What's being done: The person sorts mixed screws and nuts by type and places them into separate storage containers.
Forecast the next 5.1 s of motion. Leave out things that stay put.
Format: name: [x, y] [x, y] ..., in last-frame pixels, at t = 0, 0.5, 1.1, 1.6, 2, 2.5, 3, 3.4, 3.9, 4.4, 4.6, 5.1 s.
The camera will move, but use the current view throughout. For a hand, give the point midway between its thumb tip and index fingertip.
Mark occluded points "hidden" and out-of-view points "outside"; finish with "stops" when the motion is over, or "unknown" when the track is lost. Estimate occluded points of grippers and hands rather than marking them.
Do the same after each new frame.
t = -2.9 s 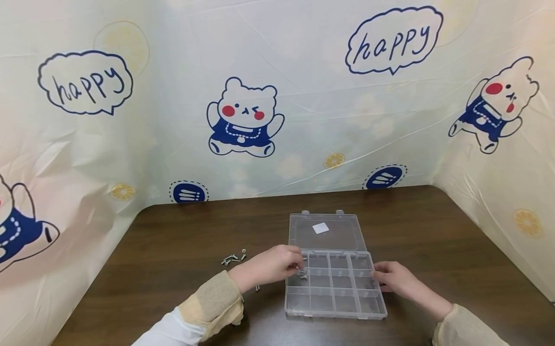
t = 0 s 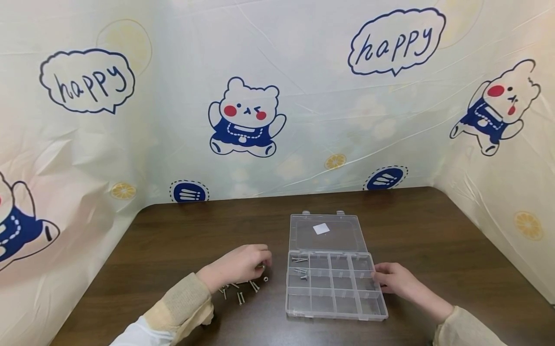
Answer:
small silver screw: [264, 266] [273, 258] [291, 260] [293, 291] stops
small silver screw: hidden hidden hidden hidden hidden hidden hidden hidden [245, 257] [247, 258] [250, 256] [261, 251]
left hand: [256, 268] [263, 259] [282, 262] [287, 271] [284, 272] [270, 267] [257, 254] [247, 254] [239, 257] [237, 258] [239, 258] [251, 252]

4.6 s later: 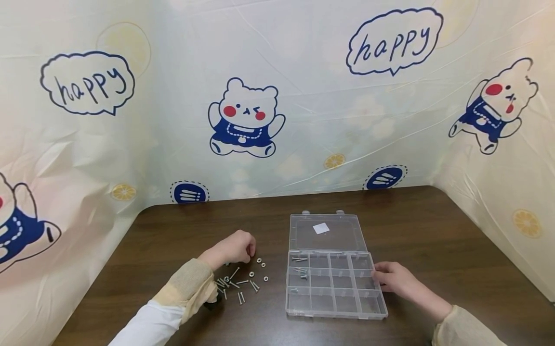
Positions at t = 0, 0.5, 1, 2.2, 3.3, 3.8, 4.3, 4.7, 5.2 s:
small silver screw: [251, 256] [261, 251] [276, 250] [294, 277] stops
left hand: [239, 258] [251, 252] [267, 251] [284, 270] [259, 265] [246, 252] [237, 252] [231, 255] [230, 258]

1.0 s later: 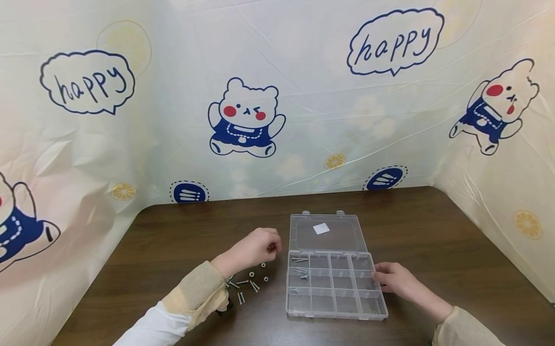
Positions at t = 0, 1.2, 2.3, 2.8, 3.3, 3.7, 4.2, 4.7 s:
small silver screw: [276, 250] [294, 277] stops
left hand: [267, 251] [284, 271] [259, 265] [246, 253] [237, 252] [231, 255] stops

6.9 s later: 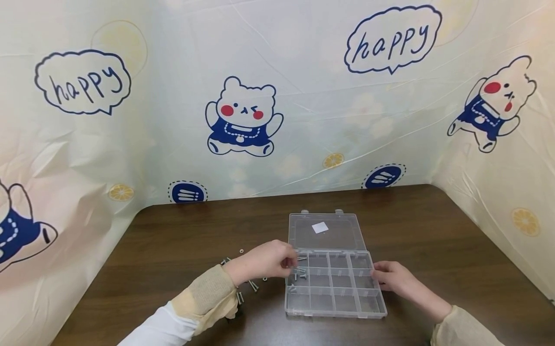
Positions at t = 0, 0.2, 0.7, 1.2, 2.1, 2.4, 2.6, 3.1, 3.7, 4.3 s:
wide-headed silver fastener: hidden hidden hidden hidden hidden [231, 259] [231, 260] [230, 262] [229, 263] [241, 252]
left hand: [283, 270] [281, 272] [269, 269] [248, 256] [222, 258] [221, 260] [220, 261] [219, 264] [216, 265] [232, 255]

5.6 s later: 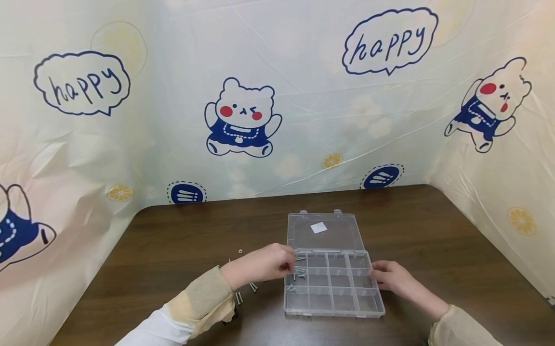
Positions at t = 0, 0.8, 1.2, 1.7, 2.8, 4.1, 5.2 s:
wide-headed silver fastener: [291, 268] [290, 280] stops
small silver screw: [217, 267] [217, 267] [217, 267] [217, 267] [217, 267] [230, 256] [272, 251]
left hand: [282, 272] [272, 269] [261, 265] [246, 255] [214, 260] [220, 260] [264, 253]

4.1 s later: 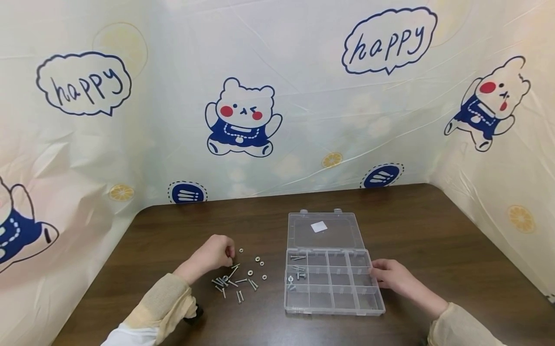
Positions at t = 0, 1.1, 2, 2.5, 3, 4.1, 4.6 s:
small silver screw: [231, 256] [273, 250] [292, 263] hidden hidden hidden hidden
left hand: [221, 259] [265, 252] [283, 266] [277, 270] [262, 275] [247, 282] [248, 285]

